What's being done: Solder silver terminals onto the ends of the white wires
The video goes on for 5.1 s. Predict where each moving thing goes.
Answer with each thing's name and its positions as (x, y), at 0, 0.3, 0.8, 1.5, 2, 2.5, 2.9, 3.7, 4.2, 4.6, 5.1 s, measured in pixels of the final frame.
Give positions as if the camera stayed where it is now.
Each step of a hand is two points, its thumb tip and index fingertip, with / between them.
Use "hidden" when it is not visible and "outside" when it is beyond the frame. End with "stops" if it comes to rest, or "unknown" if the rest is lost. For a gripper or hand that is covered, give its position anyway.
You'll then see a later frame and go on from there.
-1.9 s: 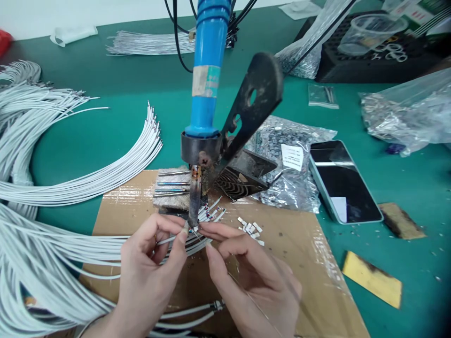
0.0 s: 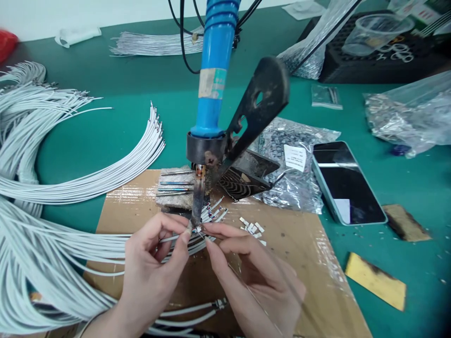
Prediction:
thin solder wire: (247, 293) (248, 291) (247, 287) (247, 285) (248, 288) (262, 275) (332, 272) (323, 301) (263, 329) outside (262, 325)
white cable: (169, 239) (169, 238) (170, 237) (169, 236) (169, 236) (169, 243) (179, 317) hidden hidden hidden hidden
left hand: (190, 231)/(188, 240) (189, 231)/(188, 239) (189, 229)/(187, 236) (187, 225)/(185, 233) (188, 226)/(186, 234) (188, 234)/(186, 242) (198, 320)/(203, 329) (135, 319)/(141, 303) (206, 300)/(199, 312) (209, 304)/(197, 313) (215, 312)/(195, 320)
right hand: (211, 240)/(213, 258) (211, 242)/(213, 262) (211, 240)/(213, 259) (210, 239)/(213, 257) (209, 242)/(213, 262) (238, 233)/(239, 242) (386, 271)/(311, 250) (345, 283)/(273, 267) (217, 293)/(207, 286) (207, 299)/(199, 299) (210, 305)/(208, 316)

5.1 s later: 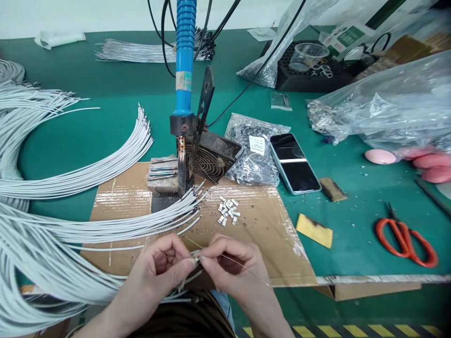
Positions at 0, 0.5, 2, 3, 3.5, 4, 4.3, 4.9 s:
thin solder wire: (234, 261) (238, 265) (204, 240) (241, 253) (228, 260) (223, 272) (224, 267) (233, 256)
white cable: (178, 269) (173, 264) (177, 265) (164, 245) (167, 250) (169, 252) (169, 253) (165, 249)
small silver terminal: hidden hidden hidden (207, 232) (191, 243) (191, 241) (195, 242) (198, 241)
left hand: (199, 254)/(185, 271) (194, 251)/(187, 272) (199, 255)/(192, 263) (185, 233)/(179, 238) (190, 237)/(184, 245) (190, 234)/(183, 244) (192, 239)/(184, 246) (192, 241)/(183, 246)
right hand: (196, 257)/(195, 264) (198, 254)/(196, 268) (203, 252)/(206, 274) (211, 234)/(206, 235) (191, 238)/(184, 240) (195, 244)/(186, 247) (205, 244)/(194, 245) (200, 240)/(195, 240)

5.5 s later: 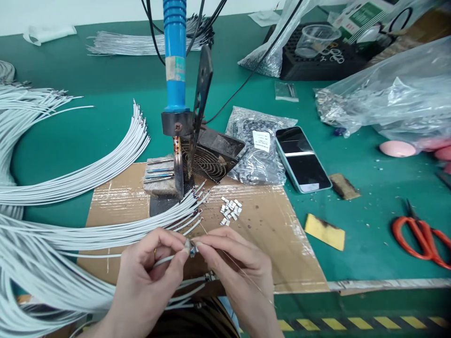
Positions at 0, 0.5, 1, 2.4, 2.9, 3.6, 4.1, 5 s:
thin solder wire: (237, 265) (236, 265) (208, 236) (228, 239) stops
white cable: (164, 260) (166, 257) (159, 234) (157, 216) stops
small silver terminal: (193, 249) (193, 247) (187, 223) (183, 204) stops
left hand: (192, 250)/(186, 257) (192, 248)/(188, 257) (180, 225)/(175, 231) (175, 206)/(172, 212) (177, 206)/(171, 210) (175, 203)/(172, 210) (176, 206)/(171, 210) (178, 207)/(173, 211)
right hand: (197, 244)/(191, 242) (198, 242)/(191, 239) (219, 228)/(219, 250) (202, 212)/(207, 226) stops

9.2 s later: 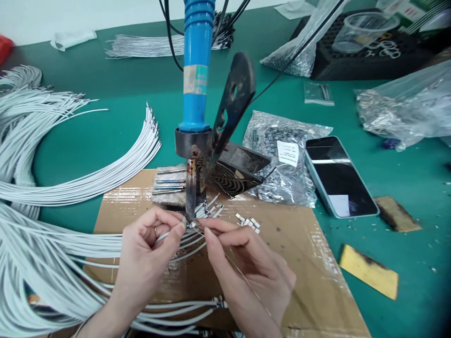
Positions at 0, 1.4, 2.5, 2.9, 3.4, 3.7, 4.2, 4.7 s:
thin solder wire: (240, 273) (237, 273) (237, 278) (252, 283) (255, 308) (265, 318) (327, 334) (248, 323)
white cable: (163, 236) (162, 238) (162, 240) (170, 254) (186, 305) (201, 281) stops
white cable: hidden hidden hidden hidden hidden hidden outside (172, 299)
small silver terminal: (192, 224) (192, 225) (191, 227) (198, 243) (205, 269) (218, 256) stops
left hand: (183, 221)/(180, 231) (195, 215)/(183, 218) (183, 224)/(180, 234) (188, 245)/(184, 257) (188, 281)/(190, 288) (158, 264)/(163, 259) outside (195, 285)/(185, 297)
right hand: (207, 232)/(212, 253) (205, 231)/(208, 249) (203, 237)/(205, 252) (223, 237)/(217, 247) (213, 256)/(214, 284) (222, 262)/(225, 291) (311, 292)/(254, 286) (201, 280)/(188, 279)

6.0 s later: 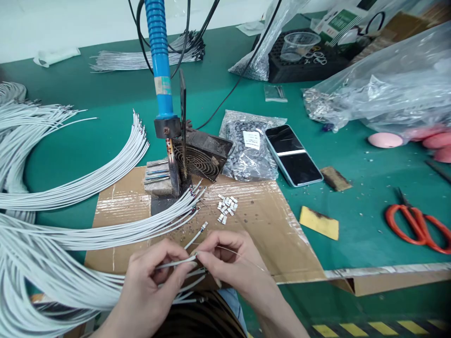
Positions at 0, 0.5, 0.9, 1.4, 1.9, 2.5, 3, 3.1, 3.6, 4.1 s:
thin solder wire: (236, 253) (231, 256) (235, 256) (239, 257) (214, 277) (220, 260) (248, 245) (226, 252) (222, 258) (220, 255)
white cable: (172, 264) (167, 259) (168, 260) (172, 262) (158, 270) (159, 270) (158, 265) (158, 265) (166, 263) (160, 254)
small silver terminal: hidden hidden hidden hidden hidden hidden hidden hidden (191, 238) (180, 238)
left hand: (192, 258)/(188, 269) (182, 245)/(184, 263) (181, 253)/(186, 266) (181, 259)/(189, 266) (183, 241)/(179, 256) (185, 241)/(181, 257) (183, 238)/(175, 256) (188, 243)/(177, 258) (193, 246)/(189, 259) (177, 236)/(175, 251)
right hand: (191, 253)/(196, 264) (189, 248)/(187, 253) (191, 249)/(190, 258) (194, 252)/(193, 266) (190, 254)/(180, 257) (190, 243)/(195, 265) (217, 215)/(227, 250) (195, 225)/(212, 263) (192, 231)/(209, 260) (183, 239)/(174, 238)

